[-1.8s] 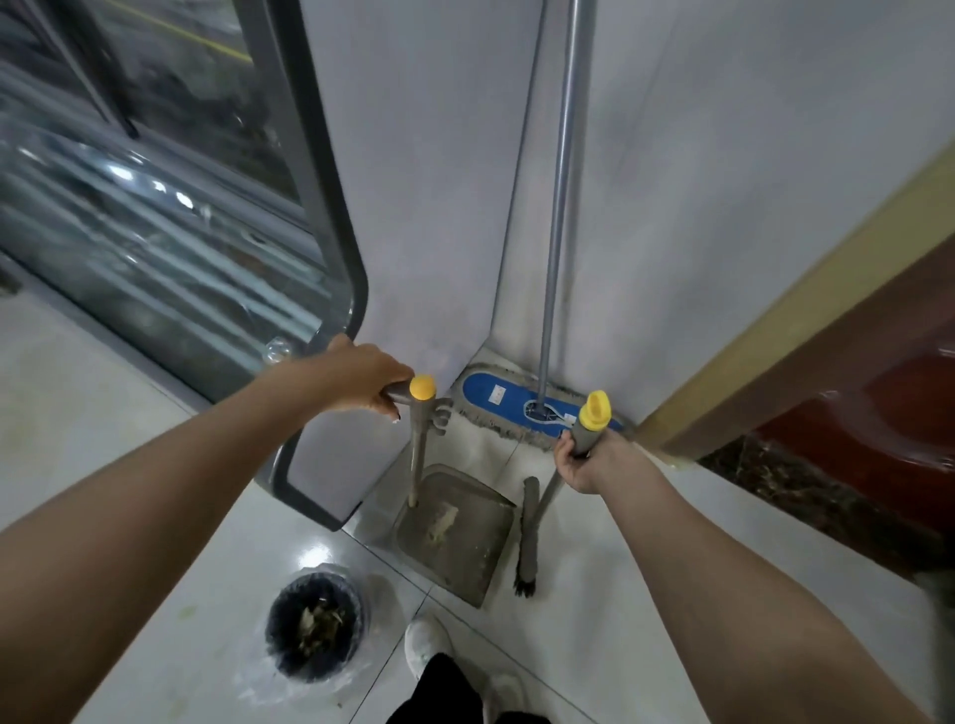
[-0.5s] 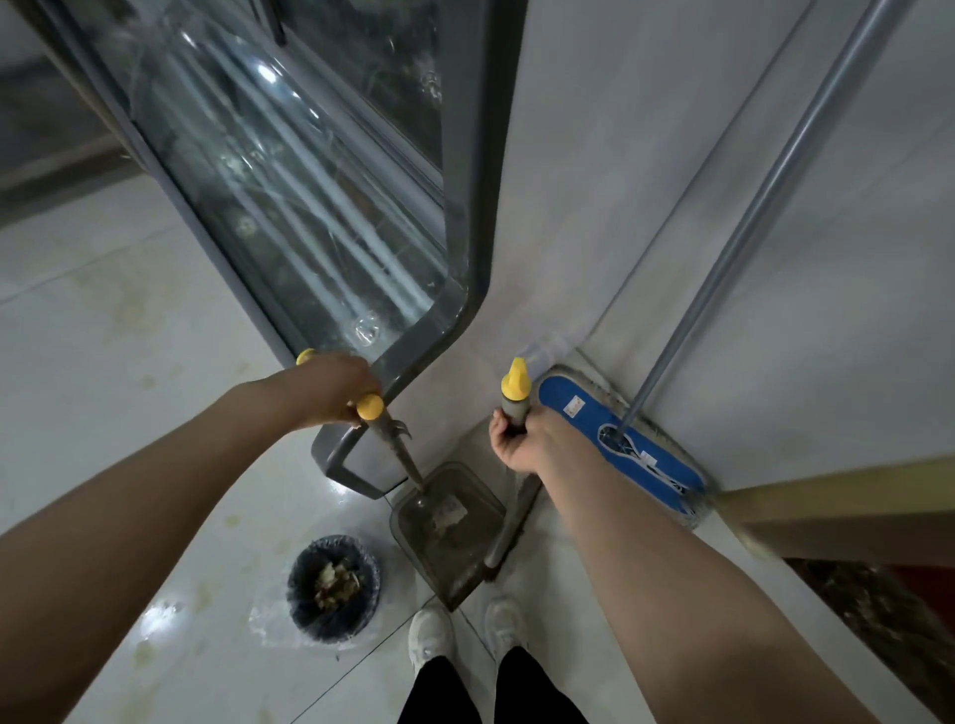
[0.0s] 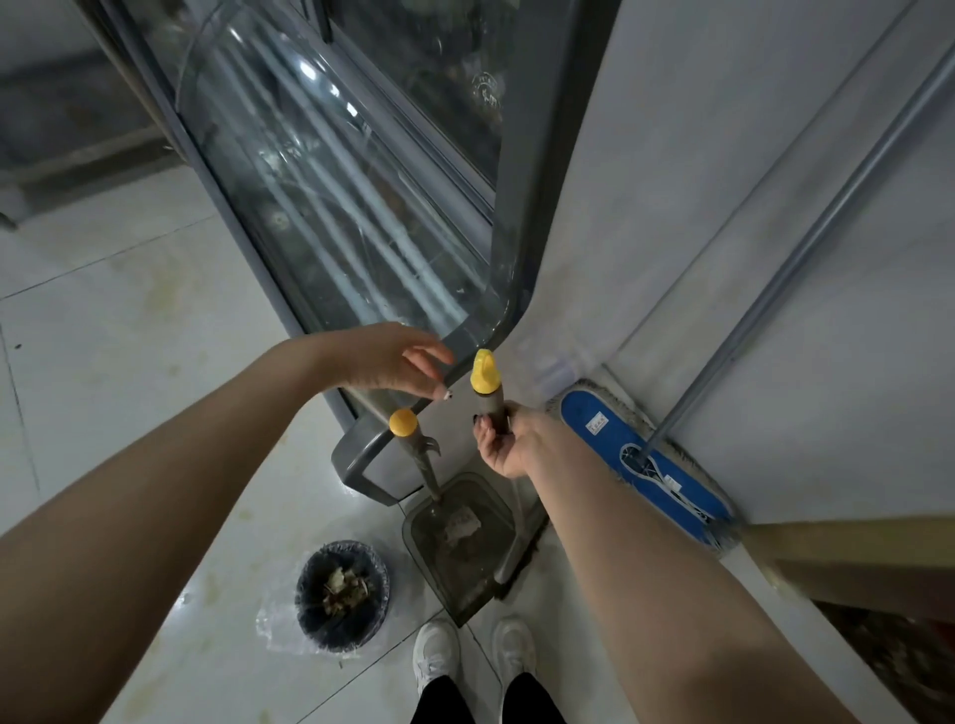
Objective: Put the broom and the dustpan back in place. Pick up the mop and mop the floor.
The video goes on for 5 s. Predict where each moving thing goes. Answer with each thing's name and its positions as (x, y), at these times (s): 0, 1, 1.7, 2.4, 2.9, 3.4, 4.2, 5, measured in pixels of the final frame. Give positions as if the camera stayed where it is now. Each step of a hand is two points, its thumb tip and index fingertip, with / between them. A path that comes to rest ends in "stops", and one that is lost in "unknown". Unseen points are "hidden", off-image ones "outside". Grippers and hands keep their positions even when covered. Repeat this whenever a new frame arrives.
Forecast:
blue flat mop: (642, 458) (642, 458) (642, 458) (642, 458) (642, 458) (642, 458) (912, 316) (943, 324)
left hand: (453, 399)/(458, 366) (444, 346)/(437, 317) (440, 339)/(444, 324) (882, 266)/(881, 236) outside outside (908, 112)/(885, 106) outside/(952, 157)
right hand: (490, 406)/(474, 425) (461, 382)/(461, 402) (478, 363)/(491, 379) outside outside outside outside/(945, 6) outside

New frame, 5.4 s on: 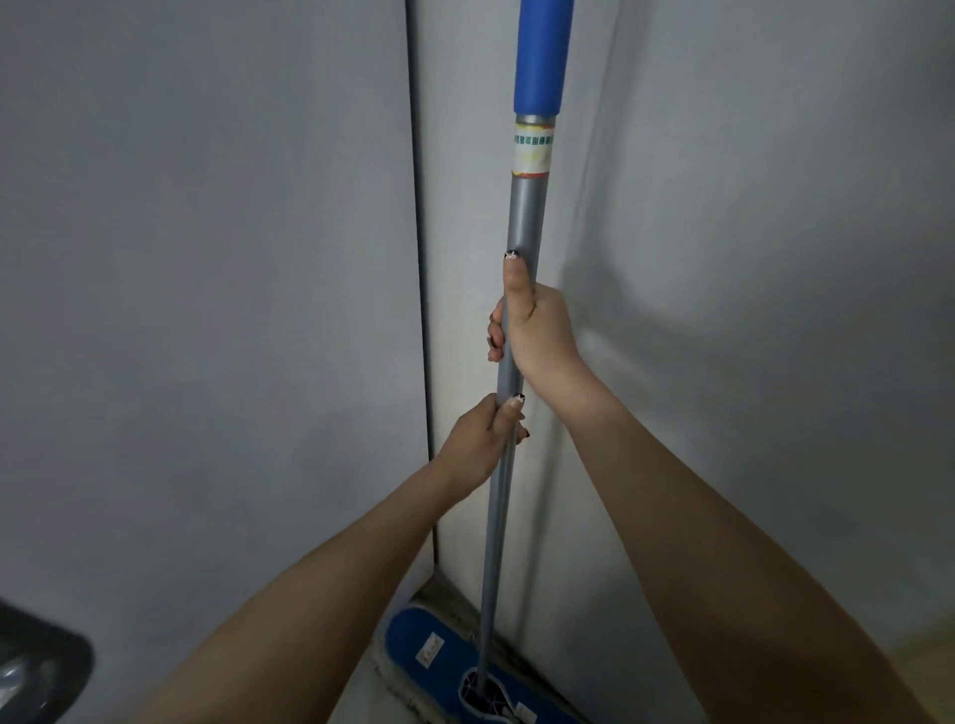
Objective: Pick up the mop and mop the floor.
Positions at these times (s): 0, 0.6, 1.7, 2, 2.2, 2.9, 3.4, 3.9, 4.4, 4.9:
blue flat mop: (482, 688) outside hidden hidden hidden hidden hidden hidden hidden hidden
left hand: (514, 392)/(521, 417) (618, 433)/(619, 471) unknown
right hand: (504, 253)/(498, 318) (694, 148)/(667, 321) unknown

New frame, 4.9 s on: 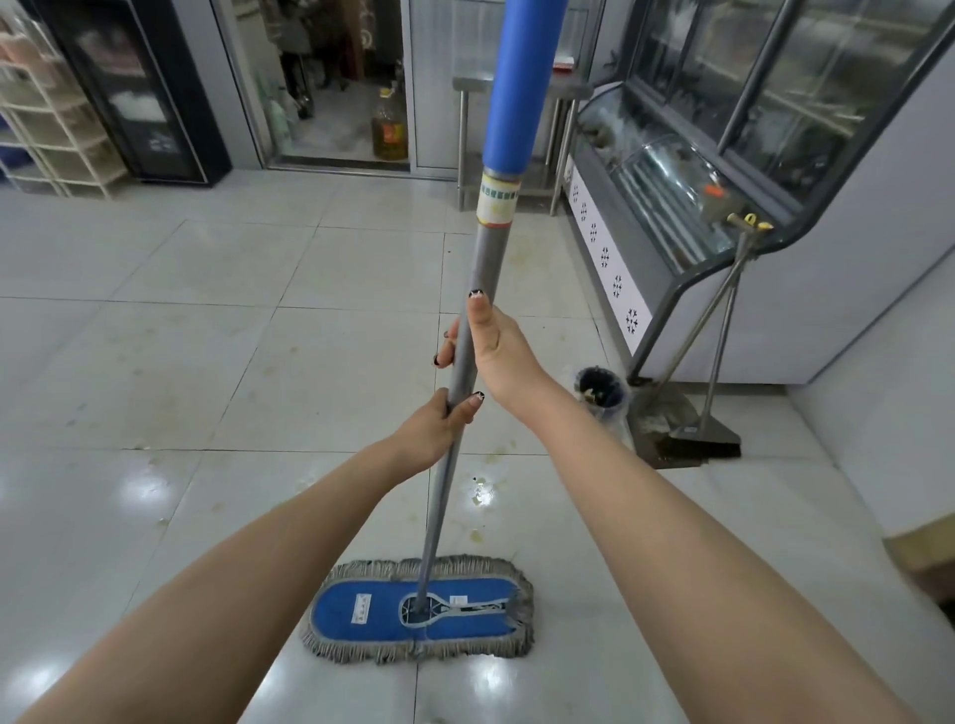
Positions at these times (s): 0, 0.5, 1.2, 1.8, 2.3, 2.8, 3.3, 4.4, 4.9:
blue flat mop: (421, 608) (405, 699) outside outside outside outside outside (402, 374) (413, 384)
left hand: (477, 393)/(469, 409) (482, 486)/(479, 469) (473, 570)/(489, 614) outside outside outside outside (441, 440)/(436, 456) (446, 451)/(448, 468)
right hand: (471, 291)/(448, 337) (489, 351)/(460, 391) (533, 606)/(472, 563) outside outside outside outside (420, 460)/(420, 469) (437, 467)/(438, 482)

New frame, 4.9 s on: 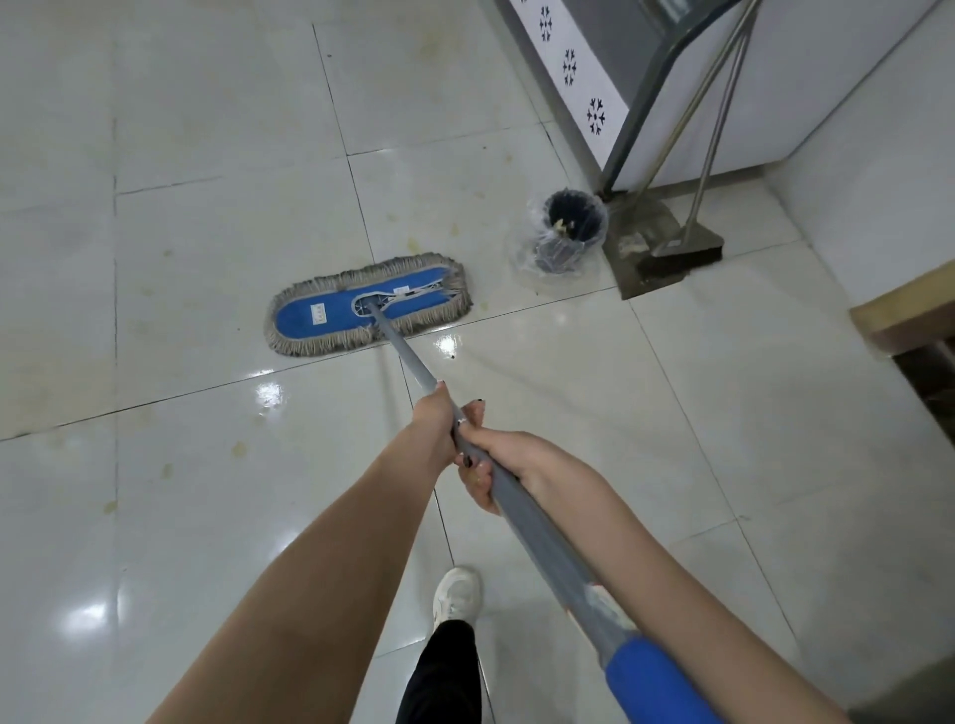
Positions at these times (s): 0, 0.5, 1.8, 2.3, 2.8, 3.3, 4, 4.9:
blue flat mop: (370, 305) (497, 448) (402, 232) (420, 96) (399, 7) outside outside outside
left hand: (443, 380)/(455, 405) (558, 512)/(573, 543) (478, 320)/(488, 343) (480, 185)/(487, 207) (456, 96)/(462, 117) (420, 30)/(421, 37) (483, 98)/(483, 108) (500, 85)/(502, 105)
right hand: (451, 427)/(464, 456) (590, 609)/(613, 642) (466, 338)/(470, 362) (474, 186)/(479, 195) (444, 84)/(446, 87) (401, 6)/(397, 6) (469, 66)/(469, 71) (489, 72)/(490, 73)

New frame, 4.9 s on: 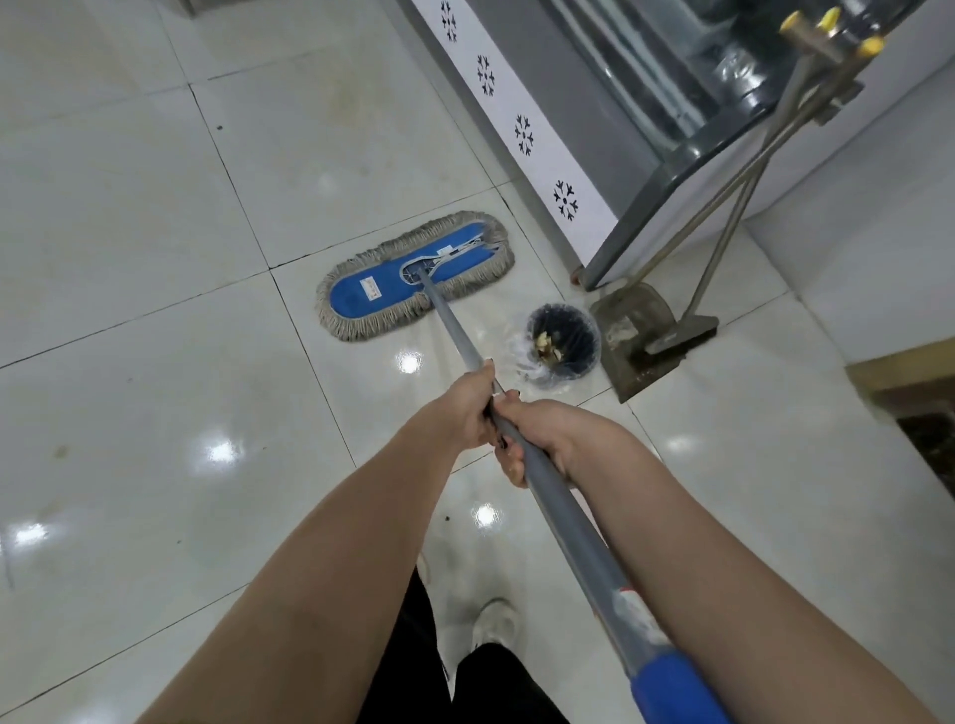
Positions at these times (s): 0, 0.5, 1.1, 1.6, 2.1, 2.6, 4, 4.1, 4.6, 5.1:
blue flat mop: (419, 272) (364, 121) outside outside outside outside outside outside (314, 11) (328, 31)
left hand: (495, 362)/(500, 385) (441, 216)/(446, 233) (432, 67)/(435, 77) outside outside outside (371, 46)/(370, 40) (367, 54)/(365, 49) (431, 115)/(432, 110) (437, 134)/(437, 127)
right hand: (490, 398)/(500, 437) (431, 221)/(429, 239) (421, 62)/(430, 76) outside outside outside (344, 20)/(360, 22) (336, 28)/(351, 29) (418, 91)/(439, 91) (435, 112)/(450, 126)

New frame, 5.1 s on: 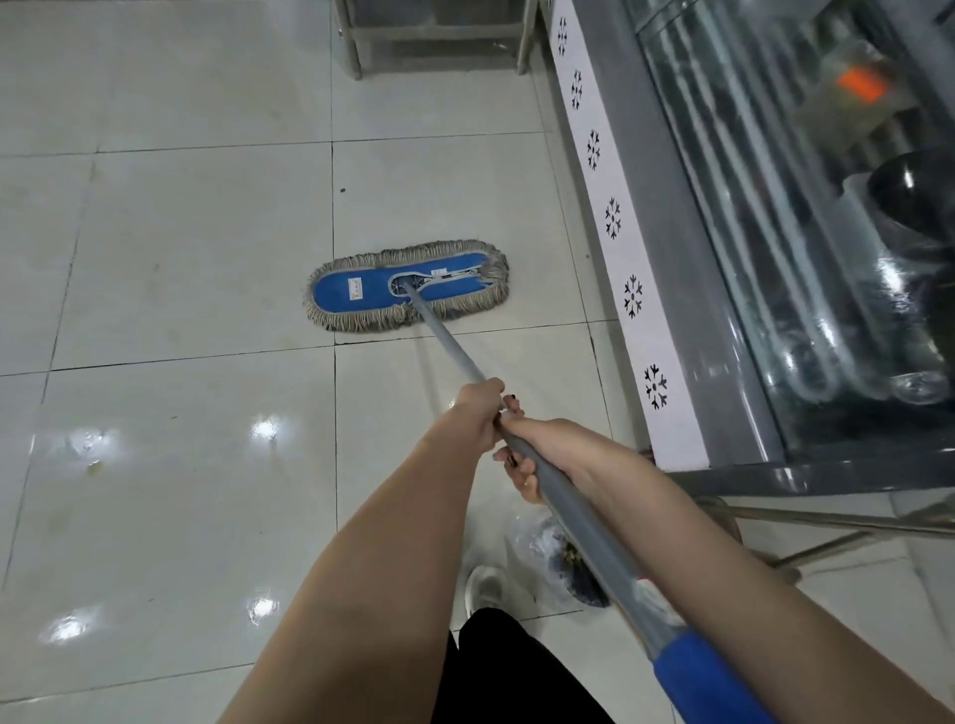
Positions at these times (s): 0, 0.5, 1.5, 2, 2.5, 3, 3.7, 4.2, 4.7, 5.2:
blue flat mop: (407, 285) (340, 174) outside outside outside outside outside outside outside outside
left hand: (502, 392)/(502, 395) (436, 263)/(433, 265) (356, 63)/(353, 61) (295, 7)/(291, 6) outside outside (258, 28)/(248, 18) (239, 17)/(236, 22) outside outside
right hand: (494, 417)/(501, 454) (416, 266)/(426, 280) (337, 31)/(343, 48) outside outside outside outside outside outside outside

